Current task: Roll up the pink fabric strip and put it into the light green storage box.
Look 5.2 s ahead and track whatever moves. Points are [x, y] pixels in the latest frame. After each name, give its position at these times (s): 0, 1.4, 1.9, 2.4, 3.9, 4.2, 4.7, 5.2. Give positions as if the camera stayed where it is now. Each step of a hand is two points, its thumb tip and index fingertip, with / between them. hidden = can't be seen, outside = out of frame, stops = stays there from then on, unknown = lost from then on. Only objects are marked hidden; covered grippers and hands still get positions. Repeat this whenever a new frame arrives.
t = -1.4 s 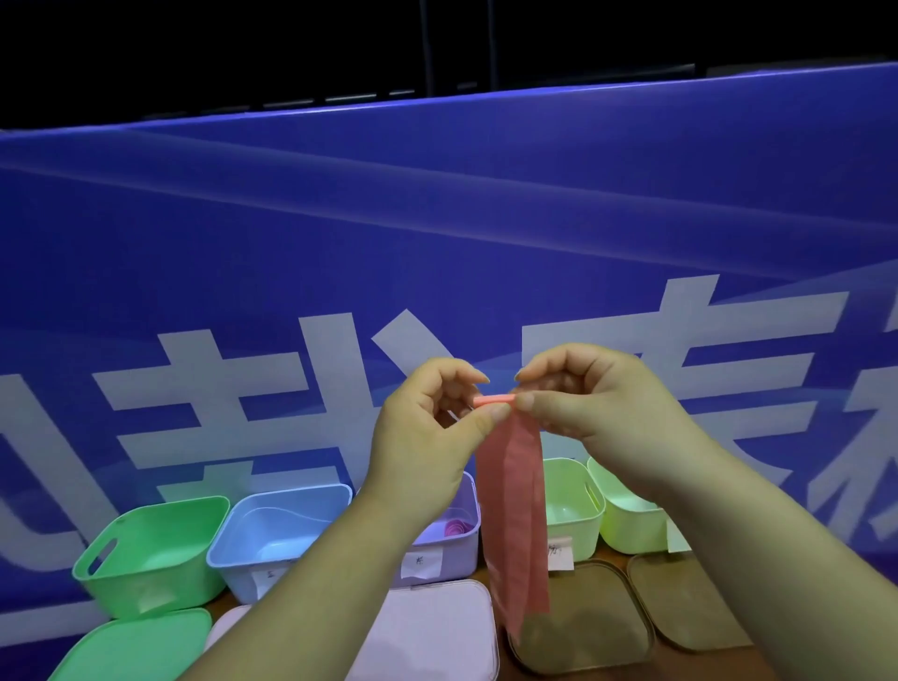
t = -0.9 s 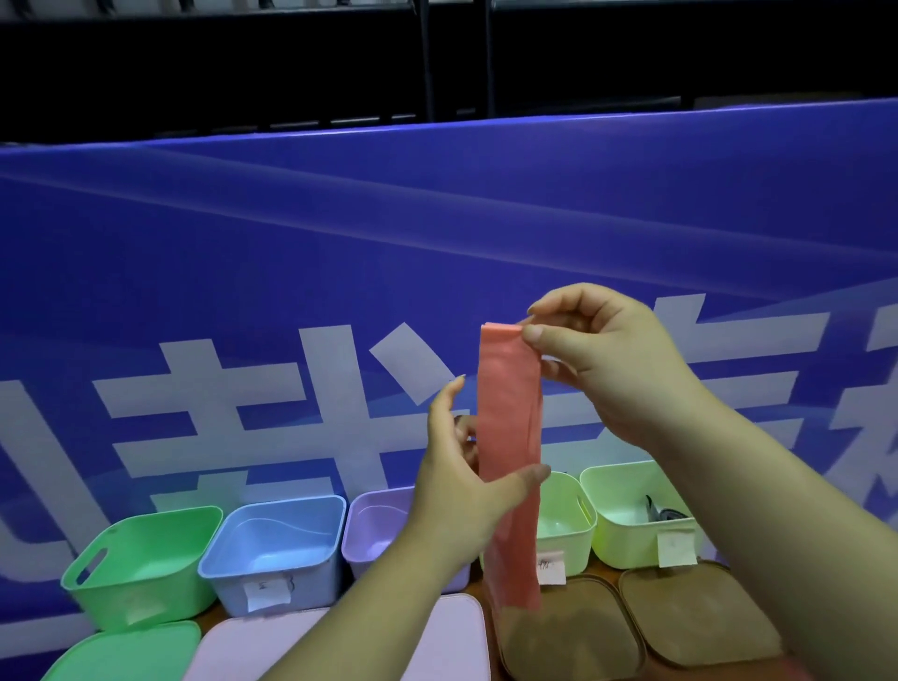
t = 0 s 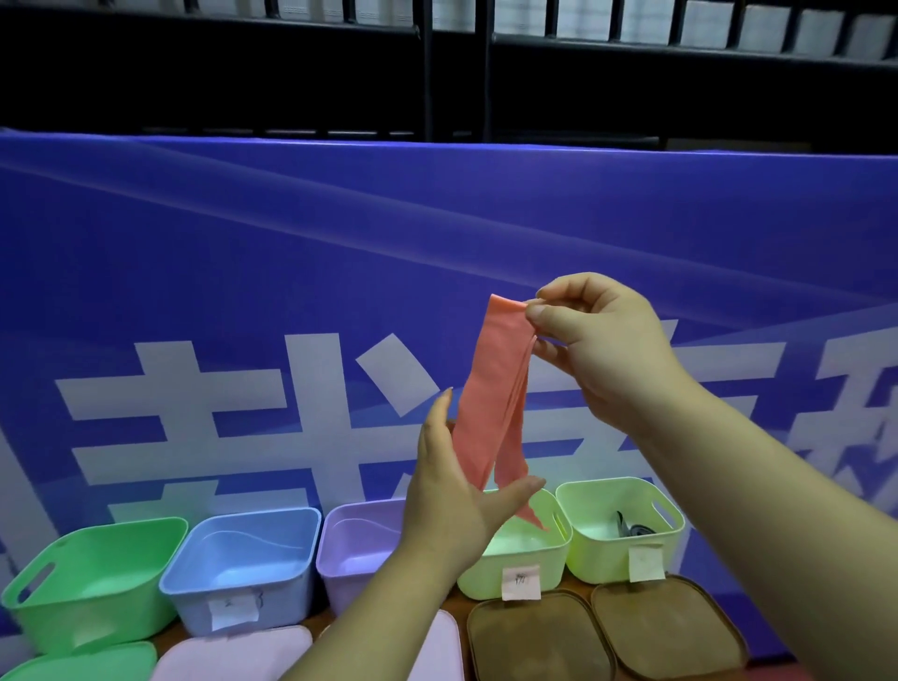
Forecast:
pink fabric strip: [497, 400] [442, 449] [370, 491] [330, 514] [329, 587] [337, 577] [345, 583] [360, 580]
left hand: [551, 483]/[454, 390] [437, 410]/[410, 344] [370, 380]/[383, 363] [336, 427]/[345, 396] [334, 519]/[333, 498] [337, 508]/[340, 490] [354, 523]/[362, 483] [371, 525]/[382, 488]
right hand: [528, 312]/[534, 299] [453, 332]/[450, 315] [404, 362]/[409, 343] [356, 433]/[357, 408] [359, 492]/[353, 502] [361, 501]/[363, 484] [380, 508]/[374, 492] [395, 516]/[395, 495]

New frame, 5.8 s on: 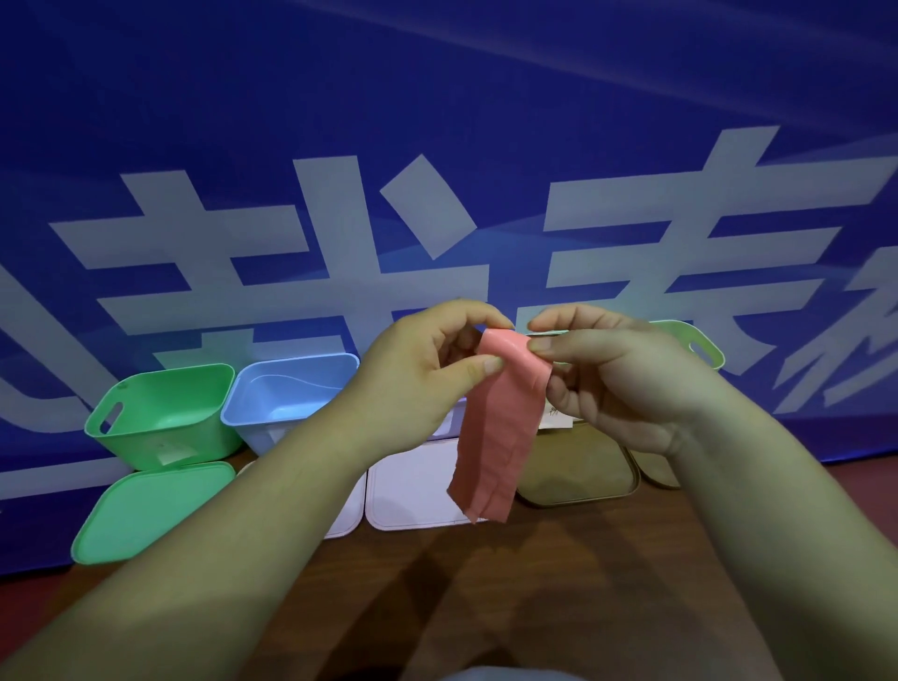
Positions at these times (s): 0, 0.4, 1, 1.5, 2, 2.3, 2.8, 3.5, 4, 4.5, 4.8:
pink fabric strip: [500, 424] [569, 453] [619, 429] [594, 415] [586, 416] [588, 417] [559, 406] [544, 395] [524, 384] [527, 395] [536, 383]
left hand: [500, 357]/[515, 328] [560, 375]/[571, 344] [618, 382]/[625, 332] [581, 364]/[597, 319] [583, 352]/[583, 320] [588, 345]/[586, 322] [558, 368]/[566, 312] [538, 343]/[538, 317] [523, 363]/[527, 293] [527, 364]/[532, 322] [533, 354]/[535, 317]
right hand: [530, 350]/[534, 328] [593, 359]/[585, 361] [648, 360]/[644, 341] [619, 345]/[615, 323] [611, 327]/[597, 340] [609, 351]/[606, 328] [586, 342]/[585, 330] [557, 337]/[558, 322] [554, 333]/[551, 318] [552, 327]/[550, 329] [559, 345]/[562, 324]

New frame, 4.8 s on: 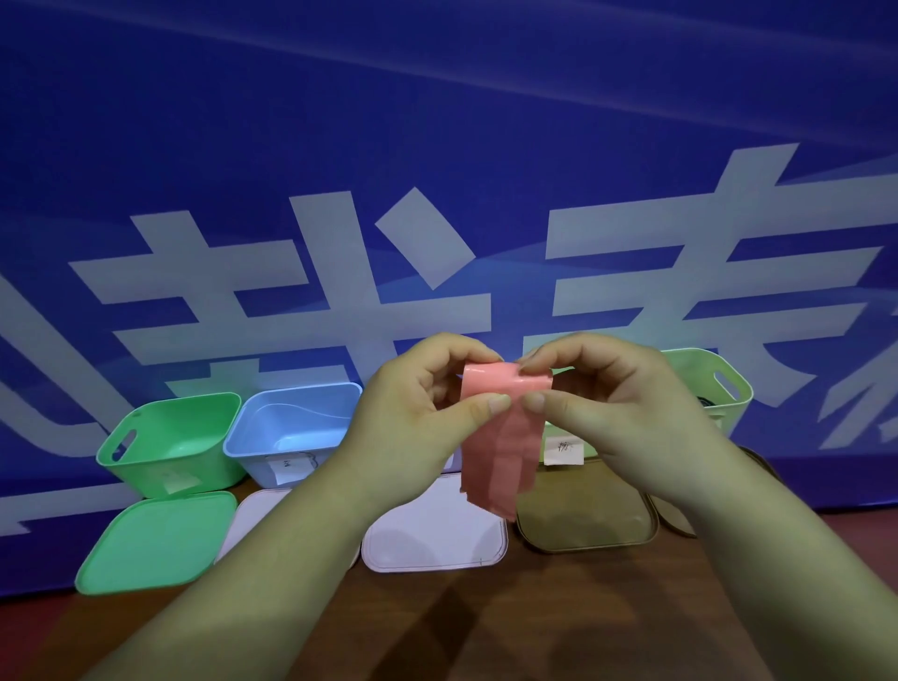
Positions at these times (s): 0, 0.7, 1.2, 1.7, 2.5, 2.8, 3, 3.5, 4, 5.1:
pink fabric strip: [501, 437] [526, 433] [537, 436] [547, 428] [513, 452] [471, 450] [436, 443] [363, 445] [304, 452] [220, 463]
left hand: [502, 402]/[501, 363] [521, 419]/[520, 349] [537, 406]/[536, 362] [535, 415]/[535, 337] [505, 427]/[513, 384] [469, 453]/[465, 361] [434, 443]/[424, 356] [359, 435]/[360, 385] [312, 469]/[294, 368] [213, 483]/[219, 411]
right hand: [525, 395]/[526, 373] [551, 384]/[549, 371] [562, 389]/[565, 367] [577, 383]/[573, 361] [528, 423]/[530, 394] [499, 421]/[493, 392] [468, 413]/[464, 382] [395, 395]/[389, 401] [334, 429]/[320, 396] [240, 461]/[236, 431]

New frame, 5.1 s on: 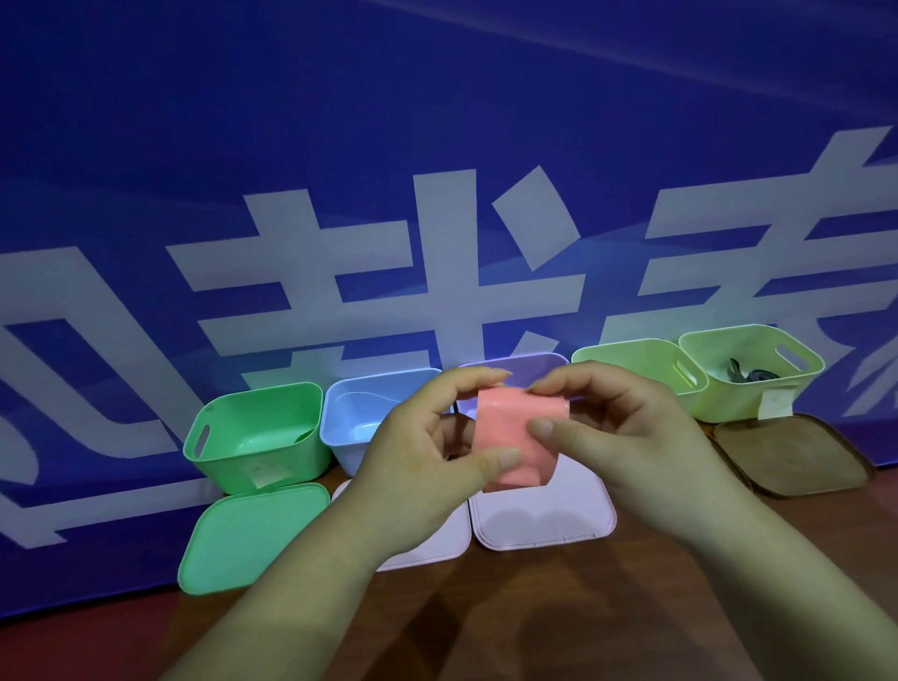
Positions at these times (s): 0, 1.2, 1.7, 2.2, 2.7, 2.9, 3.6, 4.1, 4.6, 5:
pink fabric strip: [519, 434] [565, 431] [641, 417] [722, 349] [673, 388] [674, 397] [678, 393] stops
left hand: [513, 454]/[509, 383] [554, 430]/[564, 408] [633, 434]/[648, 396] [723, 356]/[721, 342] [675, 391]/[684, 384] [680, 399]/[682, 396] [679, 397]/[677, 387] [679, 392]/[673, 381] [698, 397]/[696, 387] [696, 518]/[676, 480]
right hand: [538, 430]/[535, 401] [584, 425]/[570, 396] [661, 407]/[643, 398] [757, 364]/[747, 353] [722, 384]/[706, 367] [715, 388]/[698, 379] [705, 383]/[698, 365] [709, 384]/[705, 371] [749, 445]/[747, 442] [752, 498]/[746, 482]

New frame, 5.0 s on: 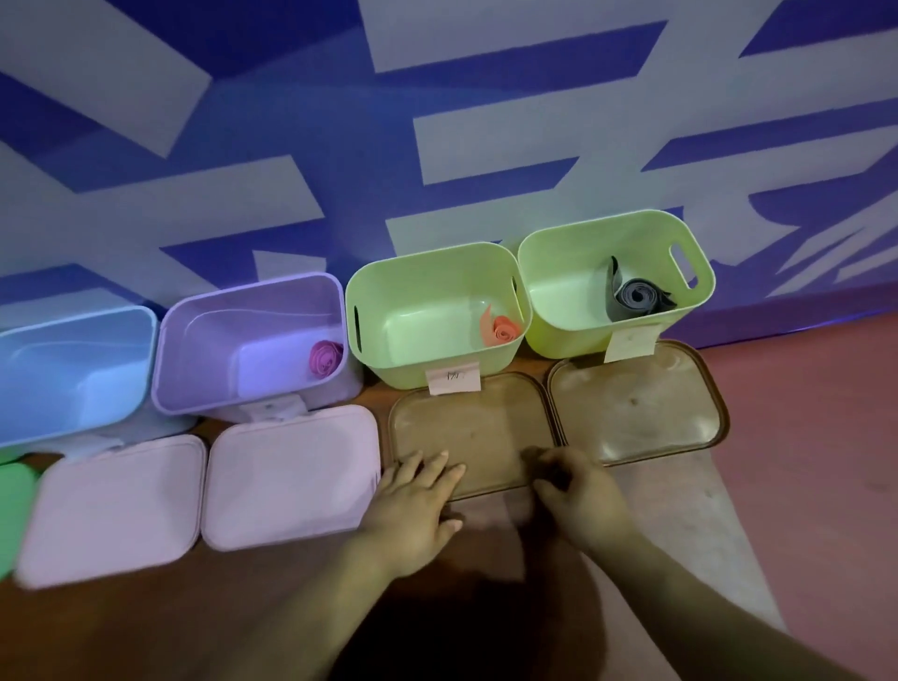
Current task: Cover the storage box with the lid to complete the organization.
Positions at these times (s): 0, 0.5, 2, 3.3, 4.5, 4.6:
brown lid: [471, 437] [462, 446] [439, 316] [433, 298] stops
brown lid: [636, 402] [636, 402] [636, 402] [636, 402] [636, 402] [615, 425]
left hand: [461, 518]/[463, 458] [432, 508]/[446, 454] [434, 383]/[425, 299] [428, 362]/[426, 286] [557, 482]/[563, 426] [555, 504]/[564, 450]
right hand: [539, 491]/[539, 469] [544, 474]/[544, 450] [516, 245]/[523, 233] [482, 323]/[491, 282] [614, 476]/[617, 441] [607, 492]/[602, 456]

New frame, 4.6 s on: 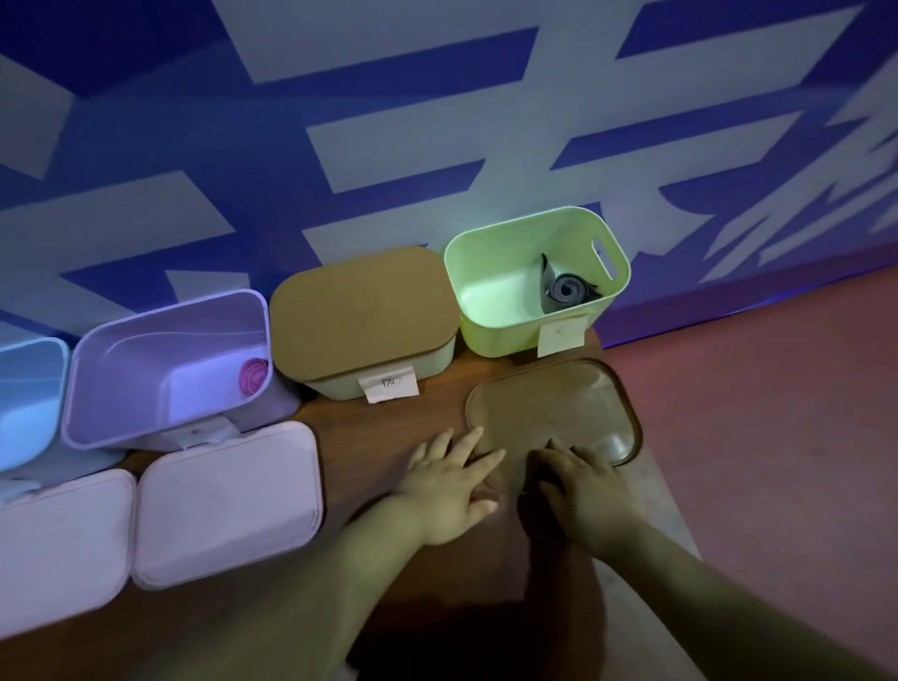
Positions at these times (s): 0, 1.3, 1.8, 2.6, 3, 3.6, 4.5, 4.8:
brown lid: [553, 417] [307, 473] [27, 637] [471, 457] [636, 348] [575, 266] [549, 252] [548, 254]
left hand: [494, 501]/[502, 447] [210, 531]/[215, 483] outside [410, 665]/[406, 443] [604, 464]/[583, 332] [564, 339]/[534, 259] [541, 317]/[509, 252] [542, 314]/[509, 251]
right hand: [545, 484]/[541, 449] [404, 516]/[401, 452] [153, 647]/[55, 536] [735, 375]/[810, 258] [713, 354]/[741, 238] [622, 339]/[601, 244] [585, 311]/[570, 230] [587, 312]/[567, 234]

